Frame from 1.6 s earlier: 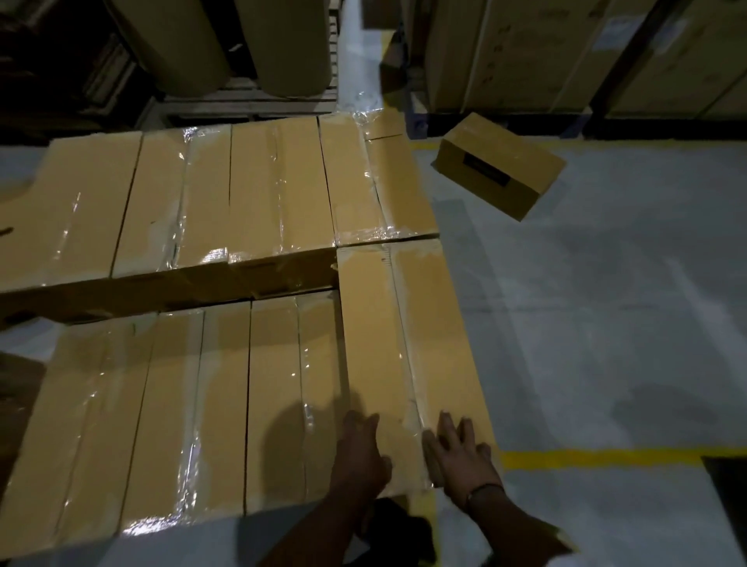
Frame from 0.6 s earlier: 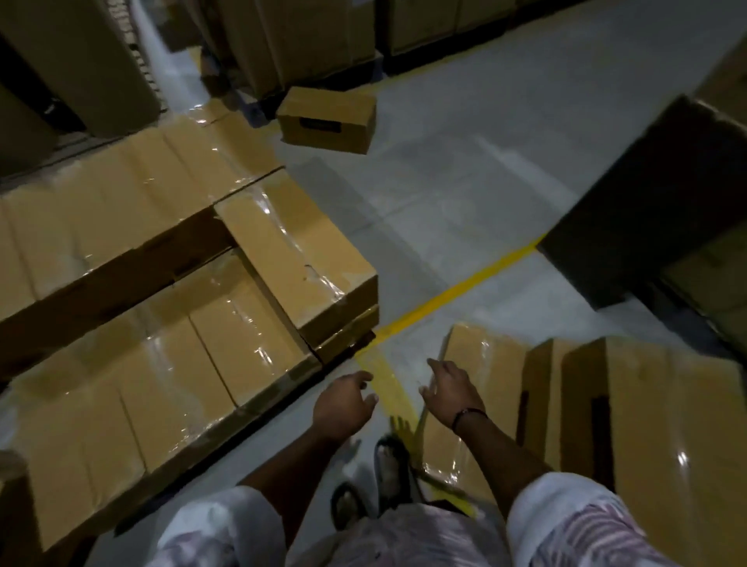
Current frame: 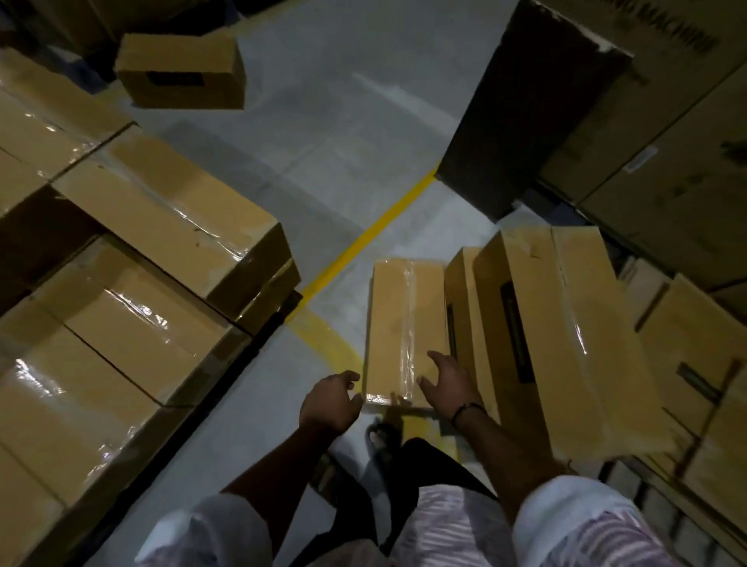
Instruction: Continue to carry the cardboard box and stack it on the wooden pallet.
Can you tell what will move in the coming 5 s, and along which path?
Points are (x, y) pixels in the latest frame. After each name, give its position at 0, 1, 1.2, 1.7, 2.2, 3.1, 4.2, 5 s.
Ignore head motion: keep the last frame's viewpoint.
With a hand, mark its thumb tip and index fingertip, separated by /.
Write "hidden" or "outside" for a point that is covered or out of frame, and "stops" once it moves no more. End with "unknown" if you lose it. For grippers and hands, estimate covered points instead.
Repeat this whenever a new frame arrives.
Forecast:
taped brown cardboard box: (407, 333) (408, 338) (394, 338) (387, 357) (343, 330) (109, 372) (143, 305) (133, 296)
left hand: (365, 392)/(357, 373) (400, 356)/(384, 329) (387, 355)/(371, 326) (395, 358)/(364, 330) (370, 353)/(303, 316) (27, 472)/outside (78, 292)/(13, 293) (127, 359)/(83, 329)
right hand: (420, 378)/(429, 353) (415, 343)/(423, 325) (406, 336)/(415, 319) (394, 342)/(400, 330) (363, 332)/(363, 305) outside/(5, 378) (73, 274)/(82, 260) (149, 326)/(131, 288)

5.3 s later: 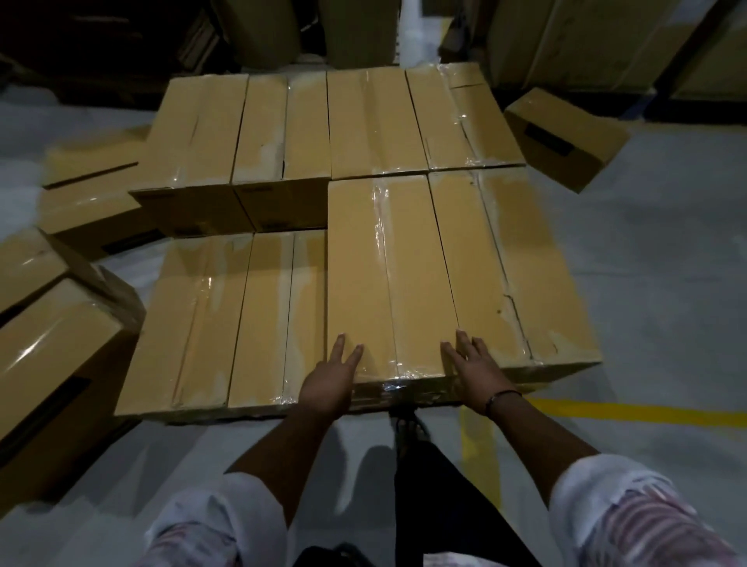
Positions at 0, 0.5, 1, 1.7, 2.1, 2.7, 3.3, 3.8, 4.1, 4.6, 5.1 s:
taped brown cardboard box: (56, 374) (56, 374) (56, 374) (56, 374) (56, 374) (56, 374) (56, 374) (56, 374) (56, 374) (56, 374) (49, 396)
left hand: (343, 394)/(358, 340) (344, 380)/(360, 339) (345, 368)/(359, 340) (302, 490)/(304, 454) (166, 525)/(170, 482) outside outside outside outside outside outside
right hand: (458, 383)/(445, 339) (461, 373)/(449, 336) (460, 374)/(450, 340) (381, 441)/(386, 415) (218, 463)/(227, 426) (3, 448)/(25, 419) outside outside outside outside outside/(10, 390)

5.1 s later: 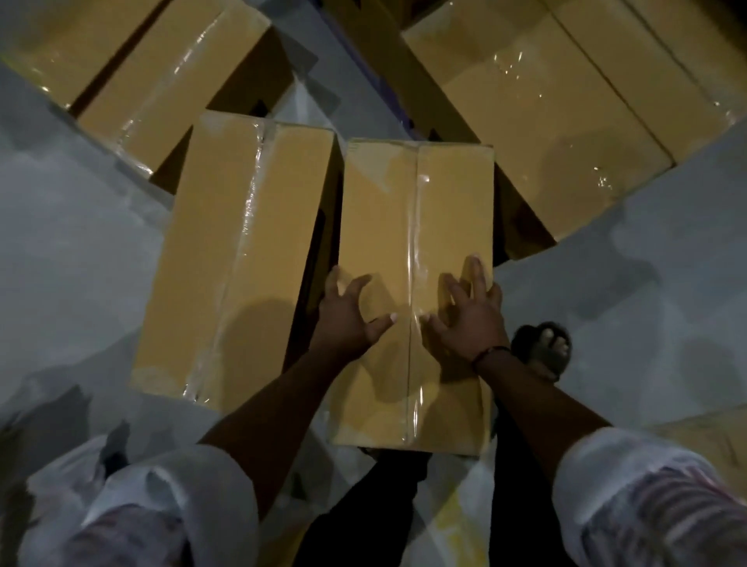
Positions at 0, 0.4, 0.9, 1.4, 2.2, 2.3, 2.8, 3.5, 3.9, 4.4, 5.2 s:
taped brown cardboard box: (413, 292) (430, 321) (744, 308) outside outside outside outside outside outside outside outside
left hand: (396, 317)/(367, 276) (453, 333)/(399, 274) outside unknown
right hand: (426, 317)/(445, 277) (454, 324)/(473, 279) outside unknown

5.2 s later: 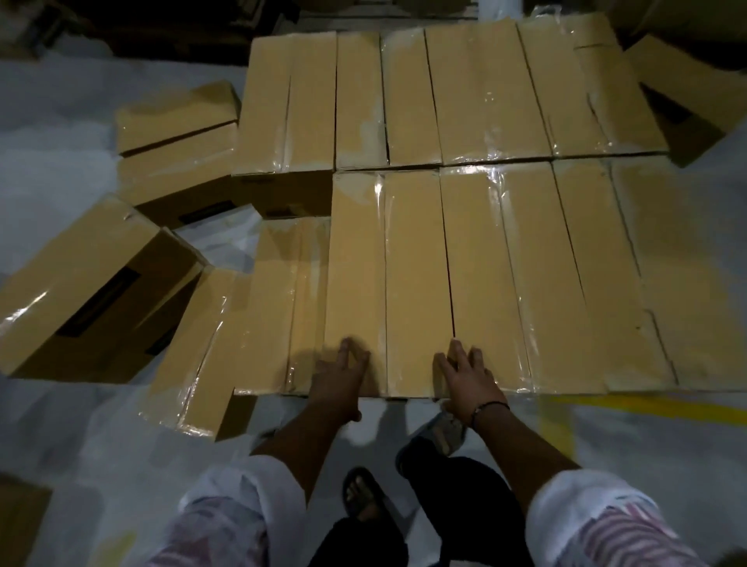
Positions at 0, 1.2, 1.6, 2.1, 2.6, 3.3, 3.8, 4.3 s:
left hand: (355, 418)/(364, 350) (341, 394)/(359, 354) (334, 424)/(349, 381) (282, 502)/(278, 463) (284, 453)/(275, 418) (390, 358)/(372, 321) (399, 313)/(379, 279) (390, 290)/(375, 260)
right hand: (450, 402)/(443, 351) (455, 389)/(441, 350) (439, 397)/(434, 362) (343, 440)/(344, 397) (334, 390)/(338, 355) (379, 315)/(383, 283) (364, 238)/(376, 211) (356, 220)/(373, 196)

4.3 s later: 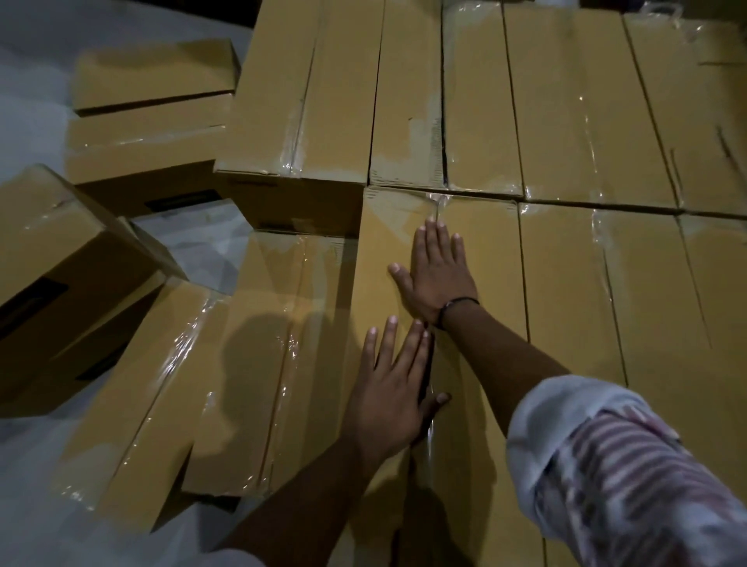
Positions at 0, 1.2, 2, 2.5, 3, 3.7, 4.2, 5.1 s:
taped brown cardboard box: (142, 403) (142, 403) (142, 403) (142, 403) (140, 392) (71, 413) outside outside
left hand: (445, 394)/(423, 336) outside outside outside (114, 407)/(127, 357) (67, 402)/(74, 347) outside outside
right hand: (396, 267)/(423, 232) outside outside outside/(76, 435) (144, 408)/(183, 388) (73, 406)/(130, 379) outside outside/(81, 353)

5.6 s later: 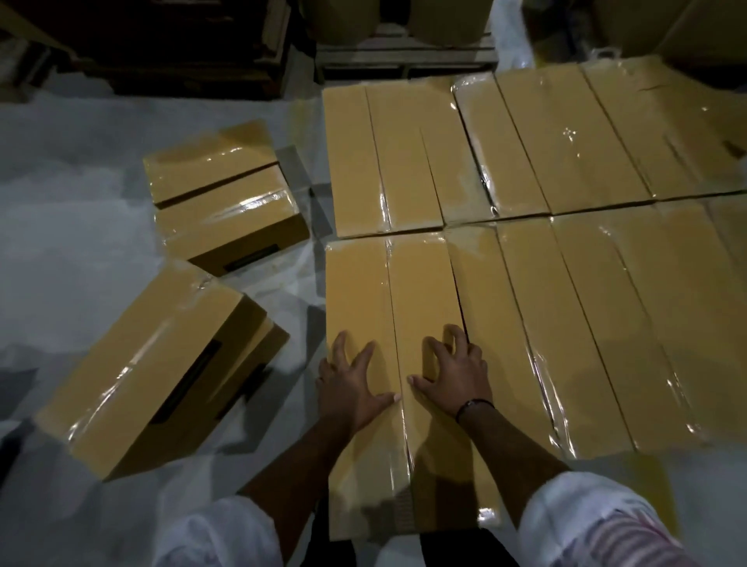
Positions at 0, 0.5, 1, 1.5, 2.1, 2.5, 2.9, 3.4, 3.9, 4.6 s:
taped brown cardboard box: (400, 380) (407, 362) (405, 360) (409, 371) (411, 369) (410, 362) (409, 362) (411, 356) (406, 354) (404, 352)
left hand: (402, 395)/(372, 341) (408, 383)/(384, 336) (419, 471)/(409, 416) (395, 512)/(404, 472) (391, 496)/(404, 461) (393, 483)/(404, 453) (395, 485)/(405, 456) (392, 459)/(398, 432) (380, 346)/(368, 328) (385, 312)/(365, 282)
right hand: (414, 379)/(432, 339) (427, 376)/(432, 339) (463, 466)/(460, 403) (454, 499)/(457, 450) (467, 485)/(460, 443) (468, 475)/(460, 435) (480, 477)/(466, 439) (497, 453)/(476, 416) (453, 328)/(448, 296) (429, 307)/(438, 270)

